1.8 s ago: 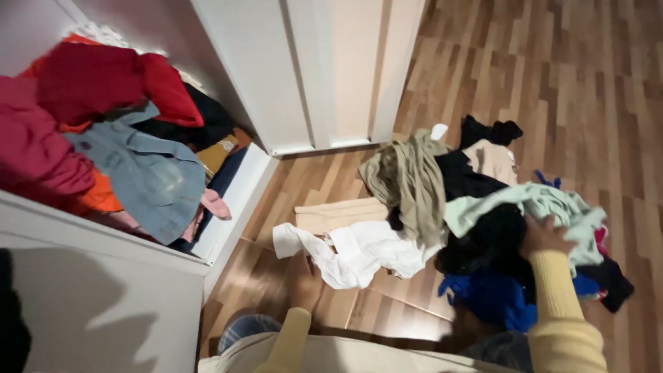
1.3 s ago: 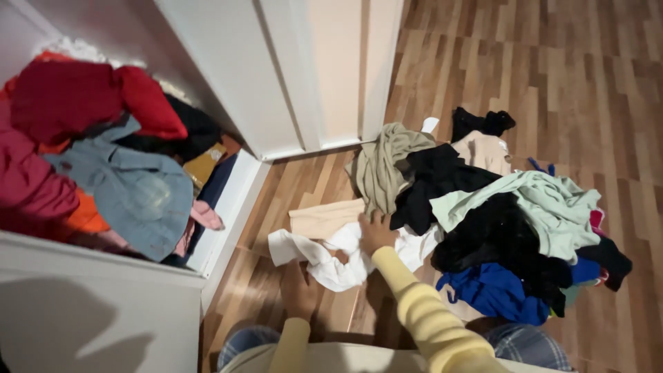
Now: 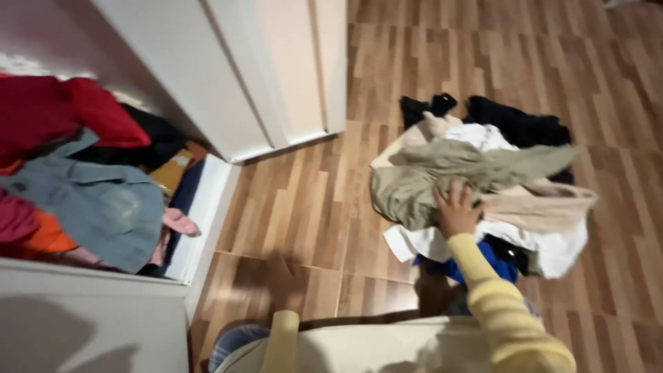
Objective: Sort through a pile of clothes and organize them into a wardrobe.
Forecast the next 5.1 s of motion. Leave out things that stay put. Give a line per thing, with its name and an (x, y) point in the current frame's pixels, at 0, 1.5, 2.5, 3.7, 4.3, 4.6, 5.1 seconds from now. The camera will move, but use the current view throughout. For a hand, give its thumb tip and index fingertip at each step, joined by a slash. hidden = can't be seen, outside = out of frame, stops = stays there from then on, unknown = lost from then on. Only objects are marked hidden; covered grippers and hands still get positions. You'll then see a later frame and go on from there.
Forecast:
olive khaki garment: (445, 176) (440, 163) stops
white cuffed shirt: (523, 240) (571, 254) stops
beige knit garment: (539, 205) (561, 234) stops
blue denim shirt: (93, 207) (118, 246) (323, 317) (468, 283) stops
hot pink garment: (12, 218) (12, 218) (249, 260) (386, 261) (382, 253) (382, 259) (532, 218)
dusty pink garment: (178, 222) (178, 222) (178, 222) (178, 222) (235, 225) (253, 231) (420, 154)
dark red garment: (31, 114) (87, 183) (341, 204) stops
left hand: (296, 263)/(278, 249) (209, 221)/(197, 208) (295, 259)/(275, 242) (365, 282)/(366, 276) (279, 274)/(238, 249) (289, 275)/(274, 253) (409, 233)/(401, 206)
right hand: (441, 208)/(437, 184) (309, 269)/(317, 218) (332, 306)/(339, 262) (398, 269)/(401, 236) (359, 287)/(365, 234) (370, 272)/(369, 239) (483, 211)/(487, 181)

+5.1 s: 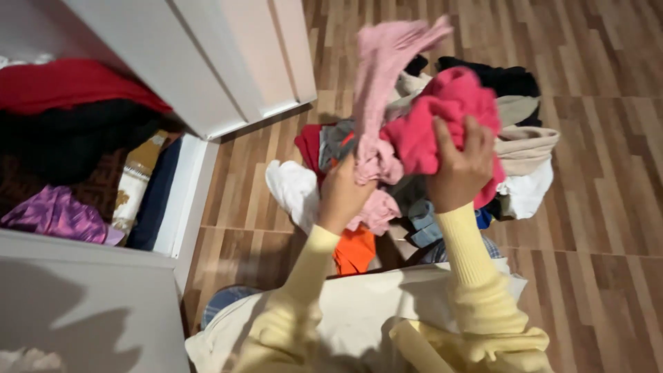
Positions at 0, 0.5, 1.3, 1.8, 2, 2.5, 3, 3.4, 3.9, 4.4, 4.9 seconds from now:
blue denim shirt: (423, 220) (423, 220) (439, 184) (347, 162) (347, 162) (347, 162) (347, 162) (347, 162) hidden hidden hidden
hot pink garment: (451, 119) (544, 133) (544, 133) (544, 133) hidden hidden hidden hidden hidden hidden hidden
dusty pink garment: (381, 104) (440, 138) (504, 141) (386, 147) stops
red-orange garment: (348, 160) (348, 160) (348, 160) (383, 153) (366, 153) stops
small white garment: (293, 192) (301, 185) (384, 209) stops
purple patterned garment: (57, 214) (57, 214) (57, 214) (57, 214) (51, 227) (228, 177) (247, 191) (268, 204) (250, 177) hidden hidden
bright red garment: (78, 86) (78, 86) (78, 86) (78, 86) (78, 86) (78, 86) (78, 86) (56, 117) (158, 165) (251, 164) (280, 158)
black ribbed garment: (67, 140) (67, 140) (67, 140) (67, 140) (67, 140) (67, 140) (51, 155) (83, 156) (81, 168) (181, 196) (216, 197)
left hand: (376, 178)/(367, 154) (339, 202)/(296, 193) (435, 228)/(427, 209) (265, 187)/(254, 182) (108, 194)/(64, 193) (202, 193)/(194, 193) (84, 139)/(4, 104) (75, 152)/(53, 131) (160, 193)/(146, 182) (121, 193)/(77, 198) (230, 216)/(207, 205)
right hand: (438, 149)/(437, 118) (384, 190)/(405, 149) (470, 172)/(477, 159) (382, 179)/(381, 154) (318, 205)/(309, 181) (228, 221)/(223, 174) (235, 188)/(228, 179) (264, 206)/(252, 196) (250, 180)/(246, 160) (218, 196)/(217, 166) (243, 233)/(214, 206)

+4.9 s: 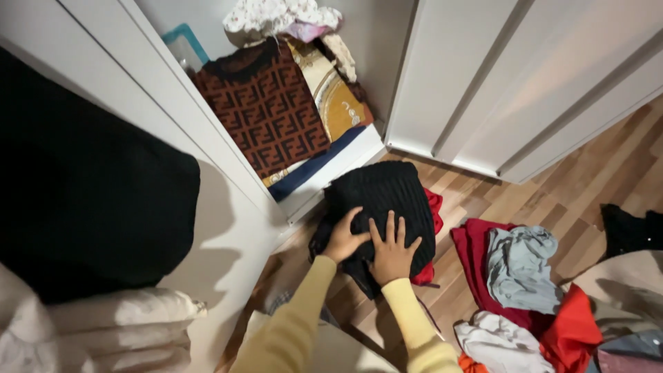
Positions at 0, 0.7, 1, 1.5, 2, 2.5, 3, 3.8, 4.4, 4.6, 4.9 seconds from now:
brown monogram sweater: (264, 109) (256, 93) (281, 91) (264, 97) (264, 96) (268, 103) stops
white floral garment: (271, 15) (271, 15) (271, 15) (271, 15) (271, 15) (271, 15) (271, 15) (280, 71) (287, 65) (318, 56) (408, 191)
pink baby wipes pack: (307, 31) (307, 31) (307, 31) (307, 31) (307, 31) (294, 31) outside (407, 166) (442, 182) (468, 187) (523, 204)
left hand: (371, 235)/(360, 207) (294, 121)/(277, 96) (324, 139)/(324, 99) (282, 140)/(282, 108) (323, 105)/(297, 78) (323, 28)/(324, 9) outside (330, 137)/(331, 137) (285, 51)/(270, 40) (330, 52)/(334, 78) (415, 190)/(418, 183)
right hand: (371, 261)/(371, 220) (366, 243)/(382, 205) (366, 239)/(384, 202) (367, 241)/(385, 203) (369, 240)/(385, 201) (372, 148)/(374, 110) (410, 176)/(414, 151) (427, 170)/(426, 155) (448, 197)/(450, 195) (468, 199)/(478, 194) (515, 214)/(545, 215)

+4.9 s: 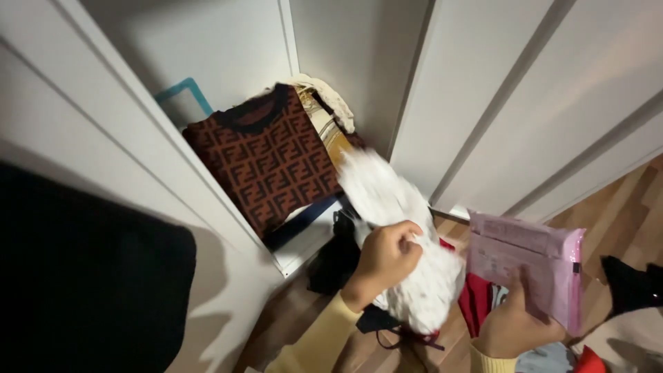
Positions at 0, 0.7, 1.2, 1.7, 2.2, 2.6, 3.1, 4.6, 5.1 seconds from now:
brown monogram sweater: (264, 161) (264, 161) (264, 161) (264, 161) (264, 161) (264, 161) (264, 161) (264, 161) (263, 129)
white floral garment: (406, 243) (419, 212) stops
pink baby wipes pack: (525, 264) (449, 243) (474, 263) (567, 361) (409, 274) (404, 281) (401, 282) (561, 255) (561, 255)
cream lace garment: (329, 98) (334, 89) (356, 43) (426, 289) outside outside outside (400, 295) (367, 269)
left hand: (413, 241)/(417, 233) (364, 126)/(360, 109) (338, 60)/(338, 35) (396, 239)/(400, 223) (375, 321)/(378, 299) (371, 327)/(372, 305) (371, 321)/(372, 313) (373, 281)/(372, 273) (294, 182)/(280, 160)
right hand: (517, 271)/(548, 274) (458, 260)/(458, 241) (487, 279)/(487, 258) outside/(604, 372) (388, 304)/(390, 271) (379, 321)/(383, 283) (423, 305)/(435, 301) (459, 255)/(490, 240) (322, 170)/(307, 154)

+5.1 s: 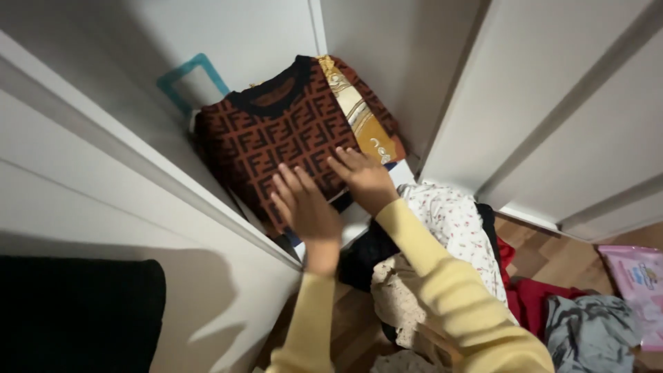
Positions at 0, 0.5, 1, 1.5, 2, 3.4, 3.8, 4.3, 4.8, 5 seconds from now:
brown monogram sweater: (280, 135) (296, 119) (297, 126) (306, 118) (307, 126) (319, 132) stops
small clear packet of cotton swabs: hidden (205, 111) (205, 111) (205, 111) hidden (284, 63) (298, 59) (310, 106) (344, 119) (366, 140)
left hand: (315, 192)/(300, 167) (332, 167)/(326, 142) (326, 196)/(313, 155) (331, 169)/(324, 147) (355, 158)/(336, 147) (282, 83)/(258, 60) (299, 71)/(263, 75) (300, 101)/(293, 87) (319, 109)/(308, 100) (350, 119)/(336, 115)
right hand: (347, 176)/(330, 158) (375, 137)/(367, 123) (368, 165)/(359, 148) (360, 168)/(366, 137) (362, 166)/(360, 149) (319, 160)/(309, 146) (322, 160)/(308, 145) (324, 163)/(310, 146) (332, 157)/(315, 139) (346, 172)/(332, 165)

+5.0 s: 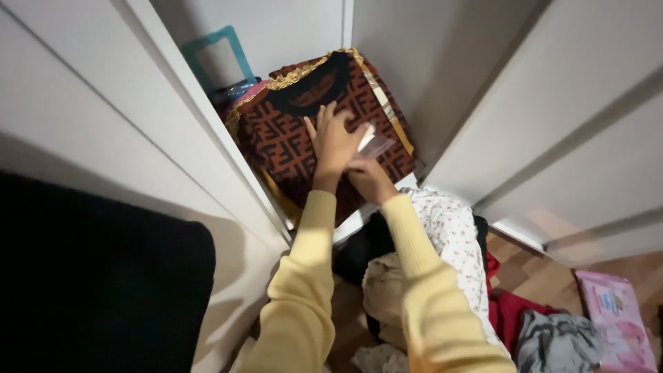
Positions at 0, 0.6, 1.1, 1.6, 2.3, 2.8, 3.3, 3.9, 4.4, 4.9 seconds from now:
brown monogram sweater: (319, 126) (319, 126) (328, 131) (302, 101) (294, 102) (279, 89) (303, 103) (317, 119) stops
mustard and white patterned garment: (379, 98) (379, 98) (379, 98) (374, 106) (376, 112) (336, 100) (383, 131) (287, 202) stops
small clear packet of cotton swabs: (371, 141) (461, 229) (531, 278) stops
left hand: (363, 119)/(349, 112) (437, 239)/(439, 234) (354, 210)/(348, 172) (324, 156)/(310, 116) (328, 161)/(308, 123) (293, 114)/(286, 86) (336, 162)/(323, 130) (373, 168)/(360, 126) (374, 179)/(372, 133) (403, 313)/(403, 281)
right hand: (352, 173)/(338, 163) (480, 271)/(484, 253) (469, 264)/(513, 246) (372, 217)/(377, 176) (363, 166)/(363, 131) (364, 168)/(347, 132) (363, 227)/(354, 201) (416, 268)/(441, 244) (404, 265)/(429, 242) (399, 341)/(425, 310)

